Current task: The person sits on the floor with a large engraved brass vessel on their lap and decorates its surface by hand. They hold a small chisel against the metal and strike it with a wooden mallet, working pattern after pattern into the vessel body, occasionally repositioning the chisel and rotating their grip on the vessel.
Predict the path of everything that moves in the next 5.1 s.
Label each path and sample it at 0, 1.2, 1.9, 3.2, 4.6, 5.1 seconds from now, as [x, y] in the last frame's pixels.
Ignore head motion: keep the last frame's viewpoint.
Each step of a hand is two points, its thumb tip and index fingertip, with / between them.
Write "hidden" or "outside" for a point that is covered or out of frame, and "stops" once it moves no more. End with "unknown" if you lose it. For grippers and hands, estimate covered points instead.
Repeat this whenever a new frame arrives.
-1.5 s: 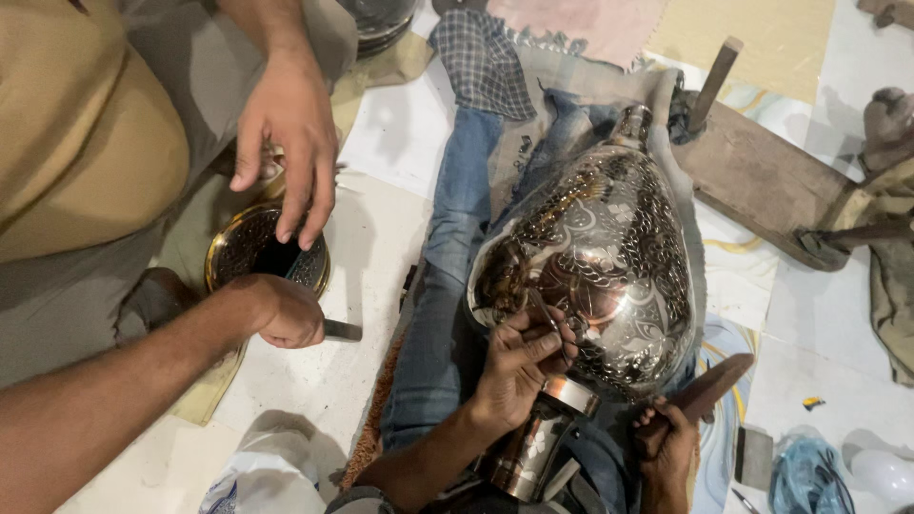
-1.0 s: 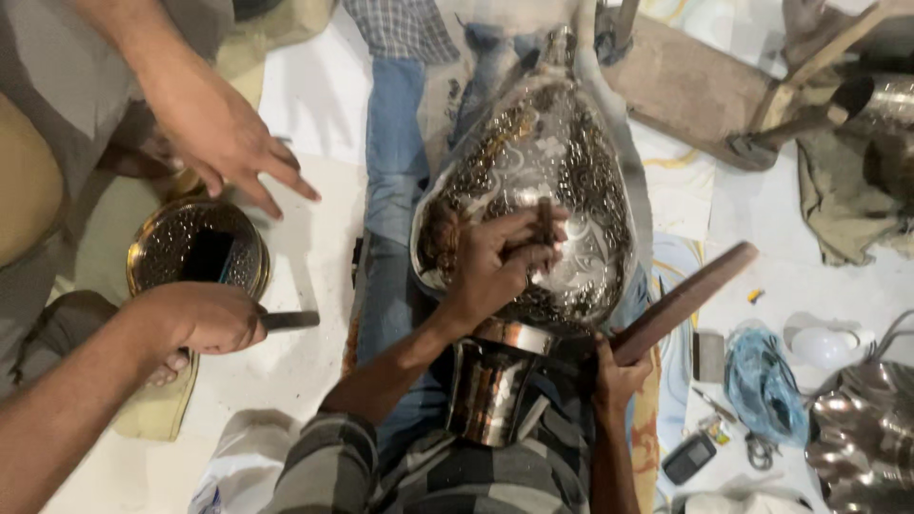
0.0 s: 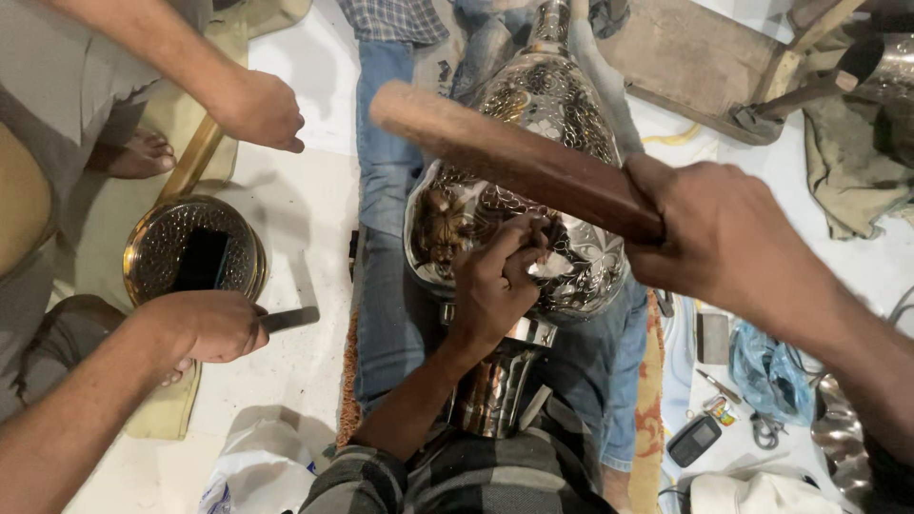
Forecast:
wooden mallet stick: [521, 164] [514, 161] [643, 285] [701, 357] [613, 355] [644, 341]
small metal chisel: [531, 240] [541, 244] [578, 275] [575, 304] [563, 312] [586, 297]
left hand: [523, 257]/[538, 222] [526, 267]/[544, 226] [549, 269]/[603, 278] [543, 278]/[562, 294] [542, 302]/[542, 295] [555, 275]/[573, 304]
right hand: [658, 249]/[659, 218] [634, 265]/[650, 232] [621, 357]/[637, 342] [585, 362]/[605, 360] [576, 353]/[595, 353] [567, 351]/[586, 352]

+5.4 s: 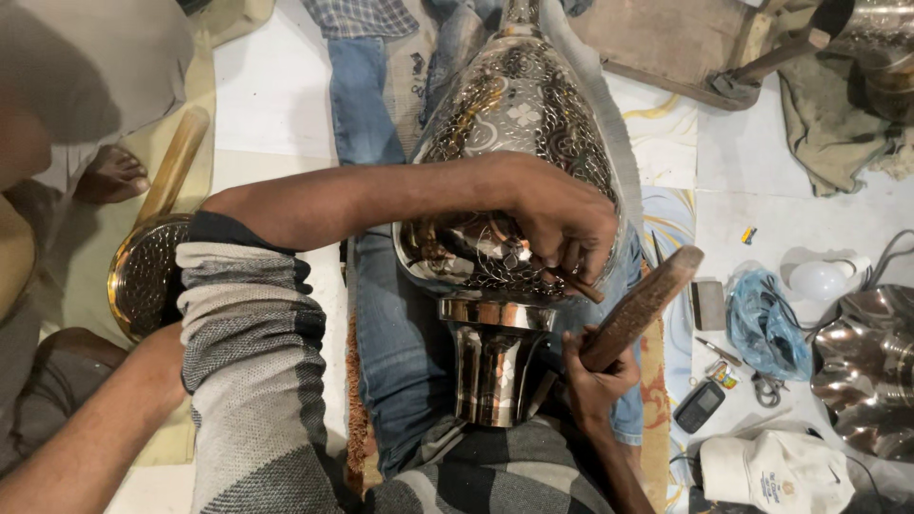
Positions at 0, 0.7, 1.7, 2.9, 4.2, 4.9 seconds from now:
wooden mallet stick: [638, 310] [754, 288] [663, 205] [485, 197] [520, 195] [637, 195]
small metal chisel: [576, 284] [572, 254] [500, 237] [504, 249] [486, 238] [521, 244]
left hand: [545, 276]/[568, 295] [547, 246]/[580, 253] [514, 246]/[504, 222] [506, 254]/[509, 228] [482, 245]/[500, 206] [532, 254]/[551, 243]
right hand: [571, 336]/[588, 334] [614, 328]/[633, 326] [593, 310]/[608, 285] [640, 247]/[628, 219] [634, 274]/[635, 242] [629, 300]/[645, 275]

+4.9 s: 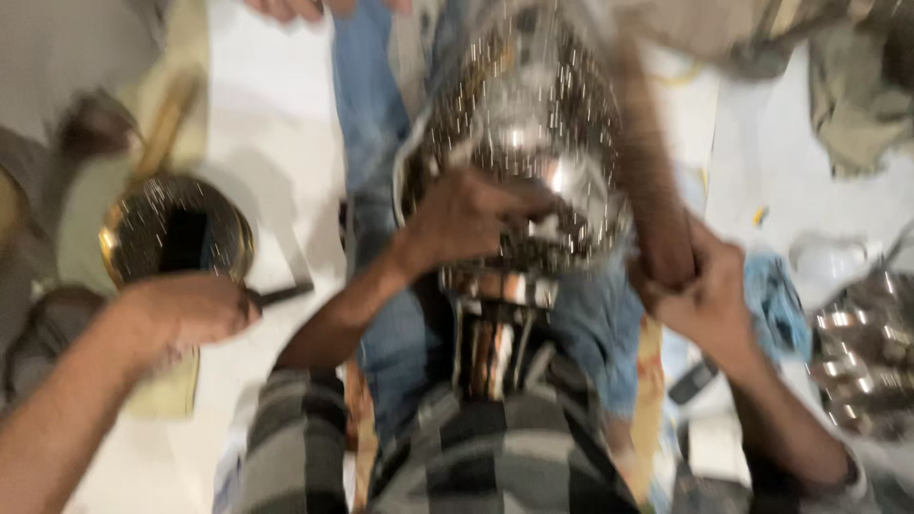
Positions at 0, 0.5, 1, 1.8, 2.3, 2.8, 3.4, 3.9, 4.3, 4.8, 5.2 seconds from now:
wooden mallet stick: [650, 164] [553, 190] [681, 202] [610, 229] [699, 231] [654, 259] [572, 93] [519, 82] [535, 85] [506, 45] [545, 48]
small metal chisel: [526, 211] [520, 220] [547, 222] [536, 221] [360, 173] [350, 206] [493, 131] [512, 140] [520, 142] [498, 147] [518, 146]
left hand: [535, 223]/[556, 212] [494, 224]/[539, 207] [506, 224]/[568, 212] [515, 223]/[572, 223] [377, 171]/[358, 144] [370, 211]/[351, 188] [496, 151]/[499, 99] [493, 157]/[522, 113] [487, 176]/[529, 120] [490, 165]/[503, 119] [499, 174]/[528, 122]
right hand: [632, 274]/[651, 249] [642, 271]/[651, 237] [615, 287]/[633, 277] [623, 295]/[644, 284] [606, 293]/[626, 281] [593, 302]/[605, 294] [633, 184]/[648, 136] [636, 121]/[633, 92] [639, 156]/[628, 119] [624, 120]/[613, 95] [643, 156]/[646, 126]

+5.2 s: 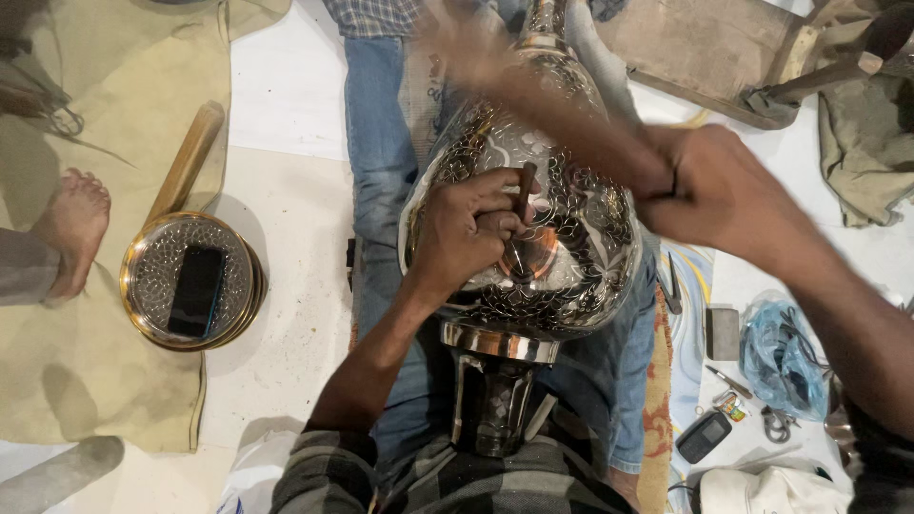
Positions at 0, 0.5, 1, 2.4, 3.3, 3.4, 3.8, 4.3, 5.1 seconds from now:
wooden mallet stick: [550, 109] [613, 199] [664, 346] [499, 143] [620, 145] [613, 200] [625, 305] [620, 140] [483, 151]
small metal chisel: [523, 200] [548, 226] [562, 268] [510, 214] [539, 238] [545, 241] [551, 272] [530, 238] [501, 224]
left hand: [504, 225]/[533, 177] [518, 237]/[566, 214] [527, 254]/[570, 272] [497, 233]/[513, 184] [522, 252]/[562, 224] [523, 248]/[562, 232] [528, 272]/[574, 264] [508, 256]/[546, 208] [494, 246]/[508, 216]
right hand: [647, 213]/[650, 184] [653, 288]/[668, 267] [622, 350]/[649, 337] [622, 191]/[608, 148] [665, 288]/[676, 263] [662, 293]/[677, 273] [632, 358]/[653, 356] [660, 280]/[662, 245] [617, 214]/[613, 171]

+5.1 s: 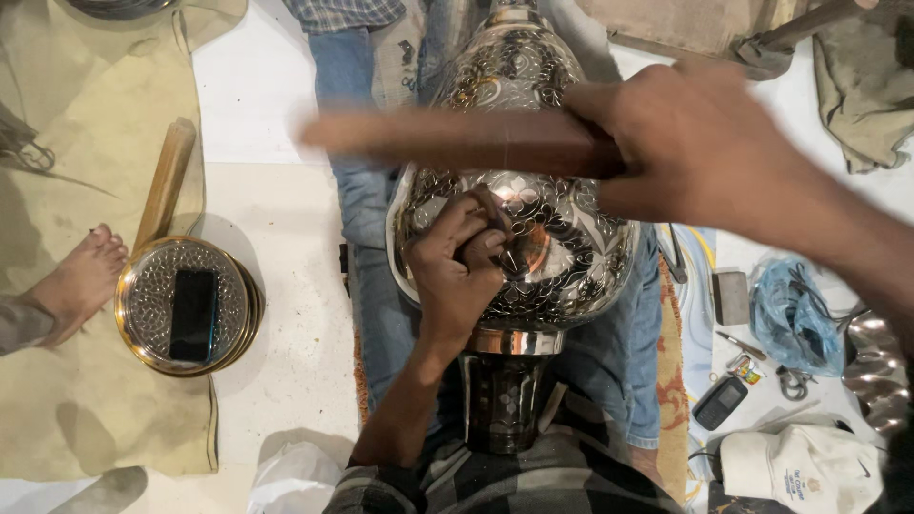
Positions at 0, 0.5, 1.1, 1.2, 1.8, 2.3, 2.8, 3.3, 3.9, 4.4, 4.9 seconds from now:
wooden mallet stick: [464, 141] [502, 95] [623, 121] [589, 193] [660, 279] [543, 181] [463, 137] [658, 204] [701, 187] [400, 95] [399, 124]
small metal chisel: [493, 214] [509, 216] [530, 236] [537, 242] [559, 267] [513, 231] [512, 236] [560, 255] [480, 206] [485, 213] [487, 205]
left hand: [488, 237]/[499, 205] [494, 241]/[519, 204] [500, 244]/[548, 206] [504, 255]/[557, 221] [534, 252]/[582, 264] [493, 233]/[521, 210] [492, 246]/[514, 234] [520, 259]/[576, 253] [500, 214]/[488, 187] [493, 227]/[479, 197] [495, 223]/[498, 205]
right hand: [610, 192]/[602, 147] [631, 205]/[631, 159] [639, 251]/[645, 216] [655, 283]/[666, 255] [622, 342]/[639, 338] [690, 243]/[685, 201] [622, 218]/[613, 171] [666, 296]/[696, 278] [628, 294]/[651, 273] [573, 175]/[552, 118] [582, 174]/[578, 140]

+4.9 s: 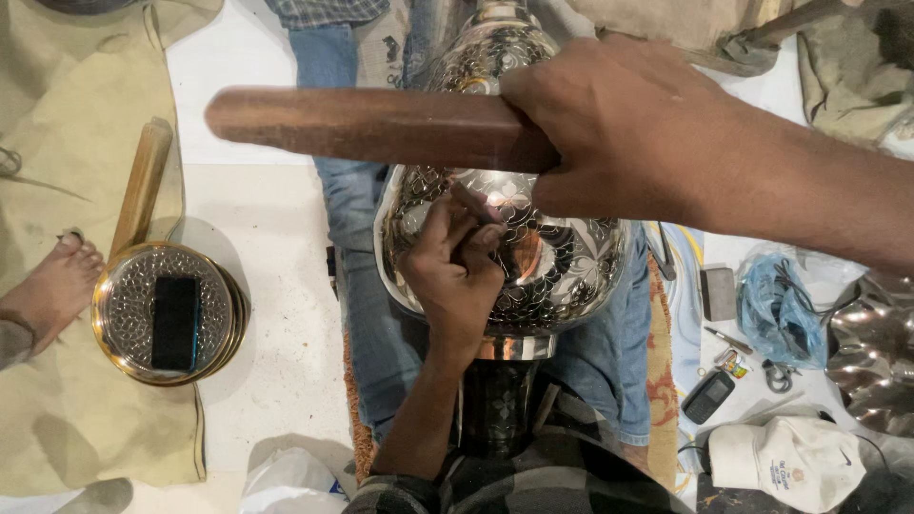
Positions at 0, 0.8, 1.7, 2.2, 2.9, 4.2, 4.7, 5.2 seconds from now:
wooden mallet stick: [386, 127] [693, 115] [676, 338] [707, 348] [722, 387] [523, 165] [694, 146] [694, 326]
small metal chisel: [477, 207] [549, 215] [578, 292] [597, 282] [583, 299] [513, 233] [562, 243] [584, 290]
left hand: [485, 225]/[488, 206] [526, 229]/[566, 197] [548, 266]/[571, 300] [547, 266]/[598, 296] [546, 275]/[574, 307] [501, 226]/[517, 217] [534, 244]/[566, 237] [558, 274]/[572, 289]
right hand: [573, 177]/[568, 142] [674, 263]/[668, 227] [610, 353]/[629, 358] [609, 357]/[628, 353] [613, 351]/[613, 373] [670, 218]/[662, 182] [656, 283]/[663, 251] [610, 349]/[627, 348]

